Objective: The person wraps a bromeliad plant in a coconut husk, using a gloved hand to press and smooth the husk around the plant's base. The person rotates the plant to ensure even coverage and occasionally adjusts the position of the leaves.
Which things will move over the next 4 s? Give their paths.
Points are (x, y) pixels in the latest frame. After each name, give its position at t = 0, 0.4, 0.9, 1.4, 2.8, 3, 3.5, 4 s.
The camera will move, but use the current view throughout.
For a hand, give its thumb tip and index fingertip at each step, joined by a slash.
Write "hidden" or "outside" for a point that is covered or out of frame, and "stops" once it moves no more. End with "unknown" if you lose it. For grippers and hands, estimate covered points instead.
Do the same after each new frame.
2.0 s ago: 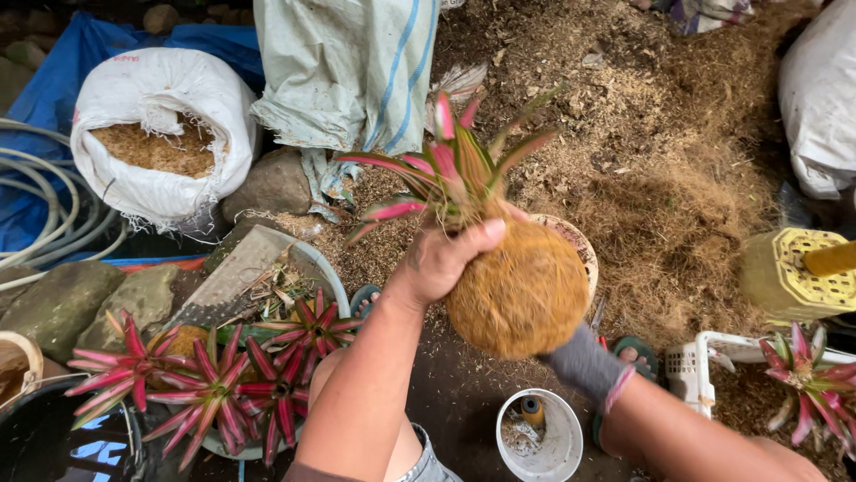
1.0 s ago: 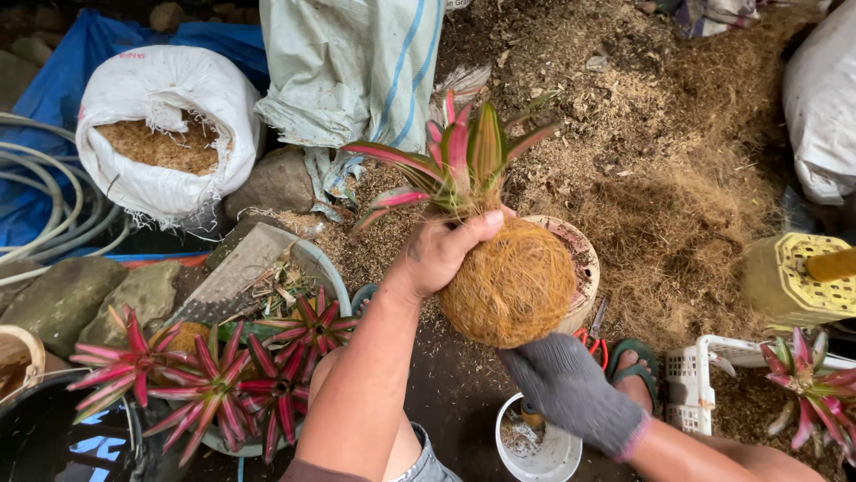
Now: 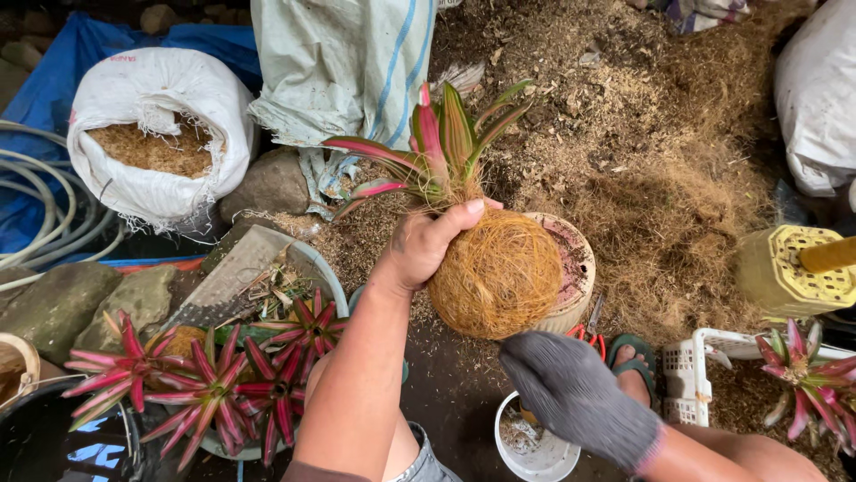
pink bromeliad in a coconut husk ball: (494, 261) (525, 322) (494, 258) (521, 294) (509, 299) (529, 318) (523, 264) (545, 317)
left hand: (475, 207)/(494, 206) (522, 273)/(542, 241) (479, 197)/(494, 202) (517, 240)/(540, 238) (514, 250)/(532, 247) (531, 269)/(546, 267) (494, 213)/(522, 206) (540, 284)/(557, 262)
right hand: (517, 377)/(510, 357) (565, 244)/(561, 232) (526, 377)/(522, 359) (537, 267)/(527, 255) (578, 330)/(575, 301) (565, 237)/(554, 240) (509, 378)/(487, 357) (555, 247)/(546, 235)

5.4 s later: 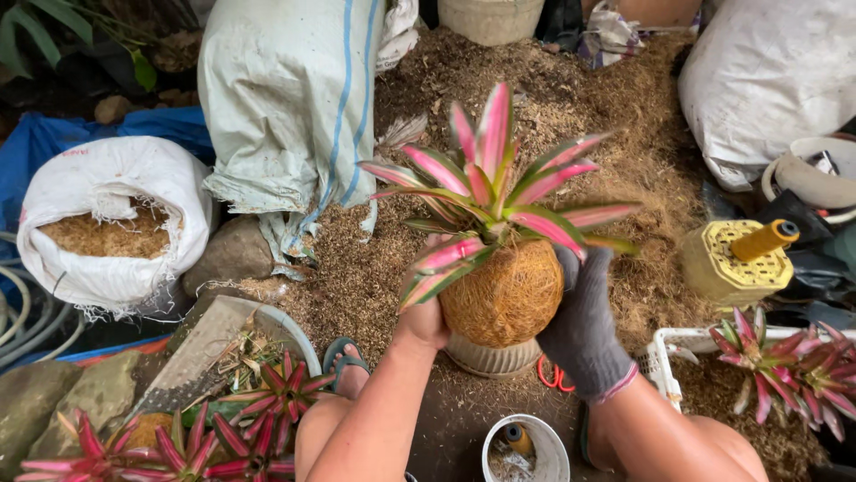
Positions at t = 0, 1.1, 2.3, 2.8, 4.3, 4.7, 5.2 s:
pink bromeliad in a coconut husk ball: (502, 278) (484, 298) (519, 276) (498, 265) (514, 287) (509, 285) (494, 266)
left hand: (436, 238)/(469, 238) (441, 249)/(483, 244) (467, 278)/(469, 237) (452, 274)/(451, 240) (453, 275)/(471, 253) (449, 245)/(492, 222) (424, 270)/(455, 238)
right hand: (590, 255)/(535, 242) (540, 283)/(531, 262) (561, 266)/(551, 250) (512, 274)/(540, 229) (599, 248)/(544, 231) (583, 237)/(523, 233) (597, 255)/(539, 222)

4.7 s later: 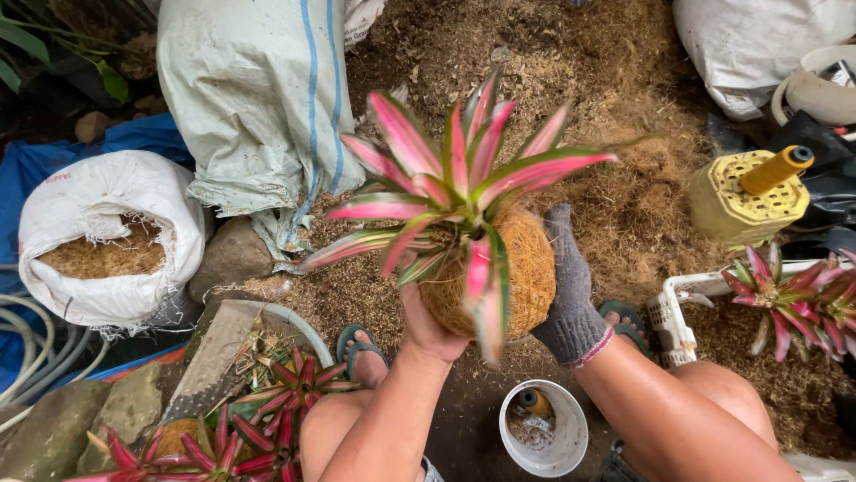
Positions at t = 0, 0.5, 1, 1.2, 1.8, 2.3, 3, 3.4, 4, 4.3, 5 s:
pink bromeliad in a coconut husk ball: (490, 265) (472, 248) (510, 271) (488, 253) (492, 248) (485, 249) (528, 261) (484, 264) (524, 243) (523, 247) (510, 247)
left hand: (420, 233)/(462, 203) (402, 260)/(432, 224) (431, 251)/(472, 233) (423, 239)/(449, 223) (427, 238)/(436, 213) (427, 235)/(430, 223) (553, 250)/(527, 192) (485, 281)/(451, 220) (547, 317)/(496, 210) (525, 277)/(500, 239) (522, 272)/(479, 201)
right hand: (563, 205)/(501, 208) (572, 224)/(515, 195) (566, 213)/(535, 211) (566, 209)/(536, 198) (535, 276)/(536, 246) (515, 260)/(515, 223) (473, 272)/(461, 233) (510, 270)/(497, 215) (542, 282)/(534, 258) (538, 276)/(533, 224) (544, 244)/(544, 202)

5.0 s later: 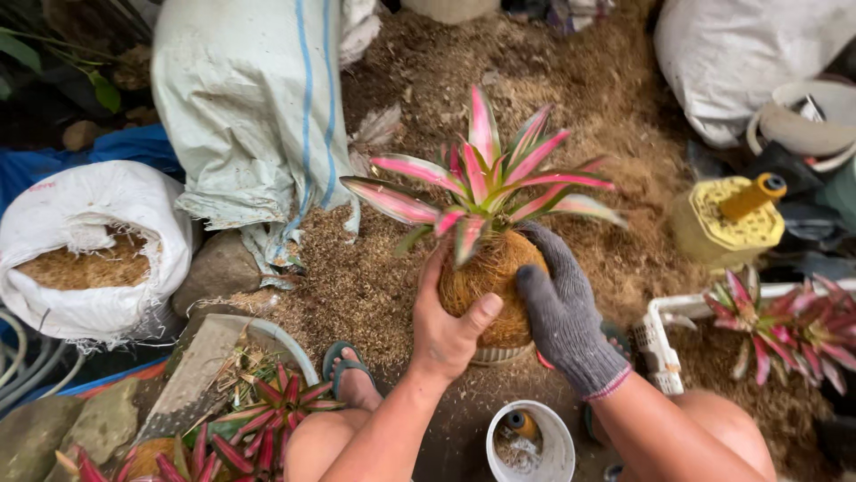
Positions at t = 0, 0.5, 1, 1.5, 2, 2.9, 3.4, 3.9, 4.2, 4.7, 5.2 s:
pink bromeliad in a coconut husk ball: (491, 272) (479, 260) (475, 259) (484, 261) (490, 271) (473, 264) (496, 257) (503, 276) (486, 266) (481, 246) (465, 243)
left hand: (501, 299)/(460, 225) (455, 262)/(441, 228) (428, 266)/(429, 226) (392, 252)/(427, 225) (414, 263)/(453, 236) (402, 259)/(445, 230) (412, 256)/(453, 238) (445, 254)/(478, 234) (421, 247)/(460, 229) (408, 251)/(449, 231) (399, 247)/(439, 220)
right hand: (524, 267)/(525, 225) (481, 316)/(522, 221) (494, 287)/(537, 222) (565, 246)/(537, 214) (570, 236)/(537, 220) (499, 334)/(522, 226) (586, 214)/(530, 200) (533, 221)/(507, 221) (540, 226)/(507, 215) (547, 214)/(498, 206) (496, 273)/(496, 205)

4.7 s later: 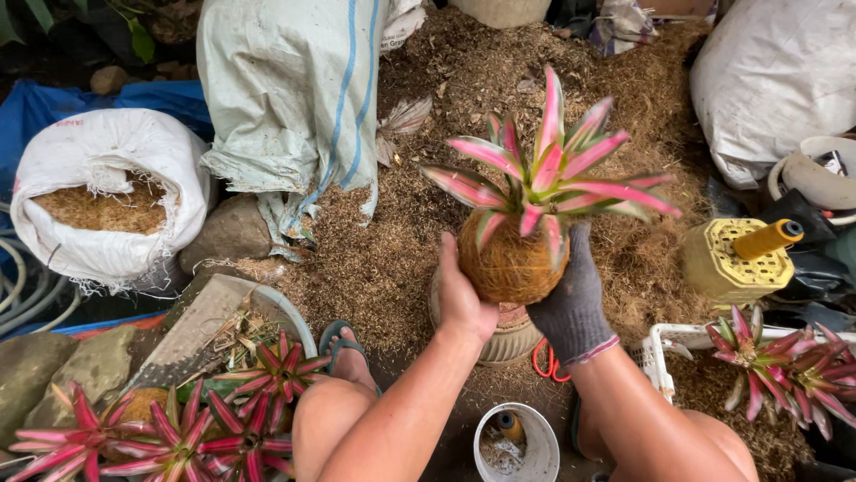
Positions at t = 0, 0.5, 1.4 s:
right hand: (586, 222)/(536, 207) (534, 269)/(541, 205) (482, 288)/(541, 215)

